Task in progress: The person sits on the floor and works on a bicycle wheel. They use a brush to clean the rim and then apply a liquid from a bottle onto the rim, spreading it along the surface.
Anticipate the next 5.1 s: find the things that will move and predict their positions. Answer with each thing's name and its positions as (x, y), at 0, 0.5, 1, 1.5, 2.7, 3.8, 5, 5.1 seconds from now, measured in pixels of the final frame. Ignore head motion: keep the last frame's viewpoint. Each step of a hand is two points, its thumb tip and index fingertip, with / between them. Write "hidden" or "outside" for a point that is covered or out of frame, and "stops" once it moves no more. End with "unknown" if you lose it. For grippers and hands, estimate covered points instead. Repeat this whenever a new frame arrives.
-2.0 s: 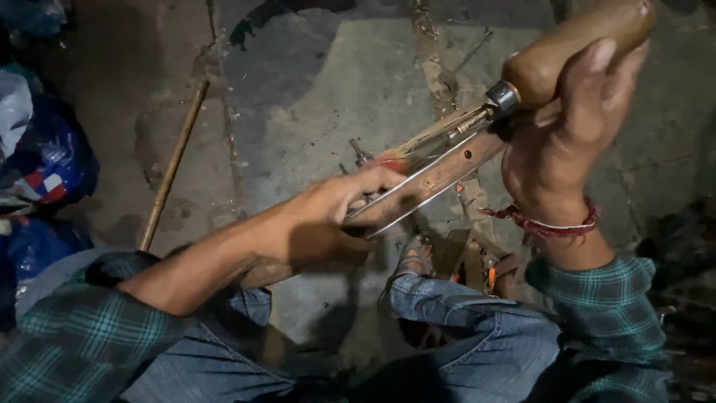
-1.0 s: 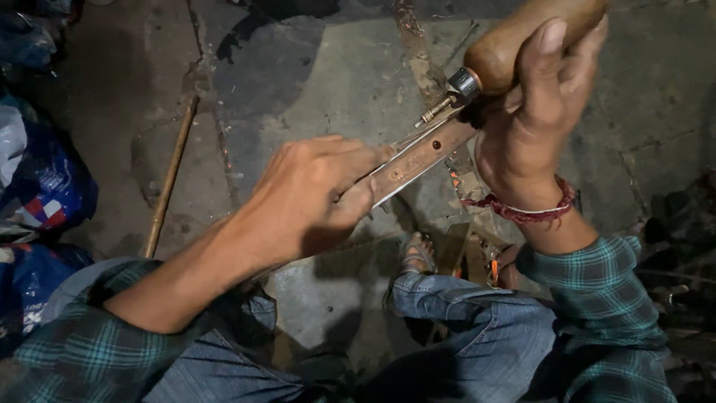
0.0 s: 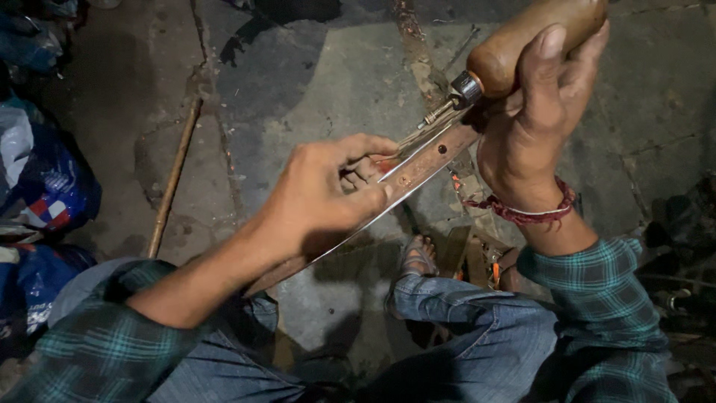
bicycle wheel with rusty rim: (383, 190) (385, 192) (394, 198) (395, 197) (392, 181) (380, 177) stops
brown oil bottle with nozzle: (529, 45) (533, 42) (545, 39) (541, 40) (562, 43) (532, 59) stops
left hand: (378, 192)/(396, 146) (389, 201)/(401, 158) (402, 234)/(422, 191) (400, 228)/(417, 202) (320, 246)/(332, 188) (299, 242)/(303, 176) (318, 247)/(315, 180) (316, 246)/(315, 180)
right hand: (556, 52)/(562, 12) (559, 46)/(567, 3) (572, 34)/(561, 19) (568, 40)/(559, 19) (598, 39)/(604, 2) (543, 70)/(584, 8) stops

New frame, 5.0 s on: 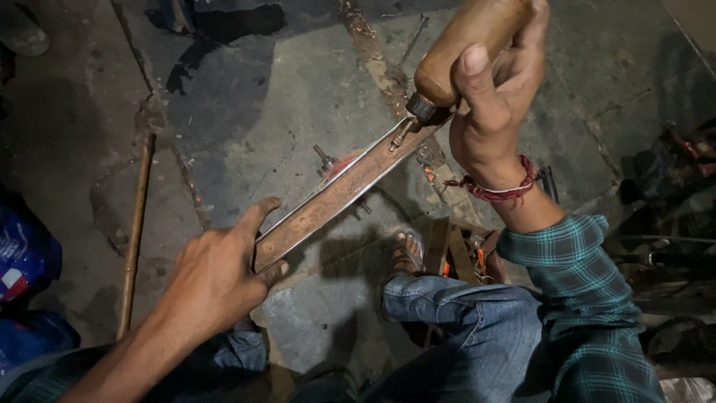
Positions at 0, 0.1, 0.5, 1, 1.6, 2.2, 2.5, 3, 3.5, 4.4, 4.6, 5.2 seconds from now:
bicycle wheel with rusty rim: (345, 186) (345, 186) (344, 185) (344, 185) (347, 192) (346, 190) (344, 189) (348, 188) (383, 177) (329, 210) stops
brown oil bottle with nozzle: (467, 47) (466, 47) (476, 43) (473, 42) (451, 58) (436, 64) (436, 62) (451, 50) outside (457, 38) (452, 40) (454, 44)
left hand: (290, 272)/(277, 203) (288, 272)/(277, 203) (290, 271)/(277, 201) (295, 265)/(280, 193) (280, 256)/(284, 180) (270, 265)/(283, 178) (274, 259)/(283, 175) (291, 254)/(289, 178) (302, 284)/(302, 227) (262, 344)/(273, 258) (261, 350)/(278, 254) (263, 351)/(283, 254)
right hand: (474, 61)/outside (476, 62)/outside (492, 53)/outside (486, 46)/outside (450, 75)/outside (426, 91)/(470, 4) (430, 83)/outside (458, 68)/outside outside (480, 43)/outside (469, 49)/outside (469, 58)/outside

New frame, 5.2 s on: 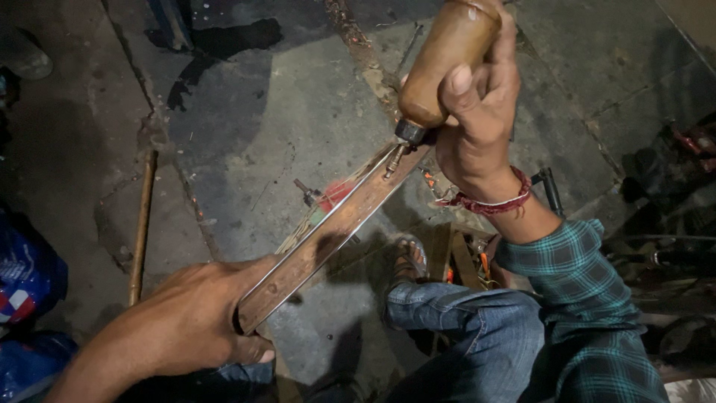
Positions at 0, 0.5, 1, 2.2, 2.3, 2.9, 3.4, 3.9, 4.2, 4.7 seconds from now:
bicycle wheel with rusty rim: (332, 226) (333, 226) (342, 220) (347, 212) (347, 211) (348, 217) (348, 218) (350, 214) (353, 215) (359, 214)
brown oil bottle with nozzle: (447, 65) (451, 63) (448, 68) (456, 62) (446, 71) (436, 85) (433, 85) (450, 72) (429, 92) (428, 95)
left hand: (272, 366)/(288, 268) (277, 364)/(291, 267) (306, 330)/(303, 243) (328, 299)/(313, 231) (338, 292)/(317, 221) (303, 292)/(332, 230) (317, 297)/(331, 229) (332, 295)/(332, 218) (355, 278)/(349, 202) (363, 277)/(346, 204)
right hand: (462, 81)/(479, 6) (470, 69)/outside (462, 76)/(469, 17) (476, 68)/(484, 6) (464, 75)/(481, 8) (437, 109)/(467, 22) (437, 107)/(463, 33) (458, 83)/(489, 6) (427, 122)/(458, 40) (423, 125)/(453, 38)

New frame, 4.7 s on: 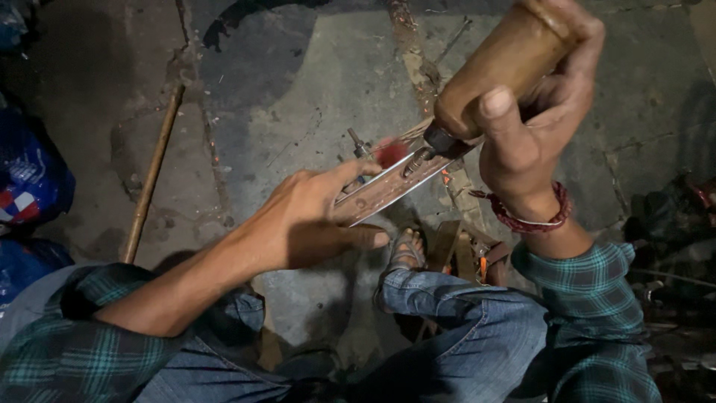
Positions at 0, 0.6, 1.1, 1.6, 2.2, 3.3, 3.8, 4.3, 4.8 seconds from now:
bicycle wheel with rusty rim: (388, 185) (390, 179) (398, 158) (397, 170) (375, 172) (376, 169) (374, 169) (374, 171) (376, 179)
brown oil bottle with nozzle: (501, 72) (525, 50) (572, 16) (566, 29) (535, 50) (533, 48) (522, 51) (534, 48) (500, 76)
left hand: (381, 246)/(376, 173) (375, 242)/(376, 164) (325, 235)/(324, 178) (337, 244)/(311, 210) (316, 226)/(302, 194) (334, 229)/(313, 192) (330, 225)/(313, 190) (330, 227)/(312, 193) (322, 225)/(316, 191)
right hand: (493, 99)/(541, 19) (539, 64)/(570, 4) outside (595, 23)/outside (544, 64)/(577, 4) (541, 59)/outside (524, 69)/(564, 0) (541, 54)/outside (490, 98)/(552, 20)

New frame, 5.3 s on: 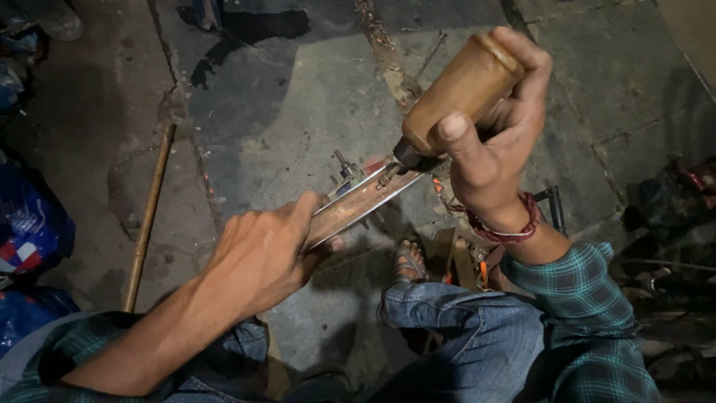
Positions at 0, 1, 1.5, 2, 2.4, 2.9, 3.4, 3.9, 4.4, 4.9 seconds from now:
bicycle wheel with rusty rim: (362, 197) (380, 180) (376, 177) (364, 189) (363, 199) stops
brown oil bottle with nozzle: (461, 95) (526, 38) (524, 45) (502, 48) (500, 60) (500, 61) (496, 64) (501, 62) (502, 59) (492, 64)
left hand: (323, 253)/(311, 216) (317, 260)/(311, 192) (301, 251)/(294, 199) (316, 265)/(297, 226) (327, 265)/(309, 228) (327, 267)/(306, 236) stops
right hand: (450, 118)/(502, 37) (551, 27)/(563, 2) (549, 35)/(563, 7) (520, 44)/(529, 16) (521, 62)/(527, 27) (516, 65)/(525, 20) (505, 72)/(521, 20) (516, 66)/(524, 22) (524, 58)/(524, 24) (505, 73)/(518, 25)

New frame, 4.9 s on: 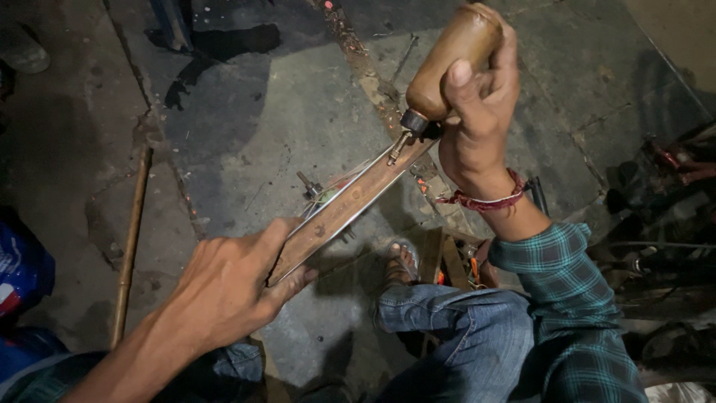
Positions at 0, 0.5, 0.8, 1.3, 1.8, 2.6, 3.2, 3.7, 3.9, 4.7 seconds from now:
brown oil bottle with nozzle: (452, 64) (454, 63) (455, 62) (450, 65) (458, 60) (451, 65) (450, 62) (448, 64) (440, 72) (466, 52)
left hand: (313, 279)/(285, 254) (315, 277)/(288, 245) (313, 278)/(288, 243) (309, 273)/(286, 238) (309, 266)/(285, 235) (314, 273)/(289, 242) (310, 270)/(287, 237) (311, 267)/(294, 217) (311, 268)/(291, 226) (316, 271)/(309, 213)
right hand: (464, 72)/(474, 23) (464, 70)/(472, 21) (469, 71)/(474, 24) (458, 65)/(471, 19) (476, 52)/(475, 14) (460, 66)/(473, 15) (459, 61)/(472, 10) (456, 57)/(469, 13) (446, 70)/(461, 22) (490, 45)/(488, 10)

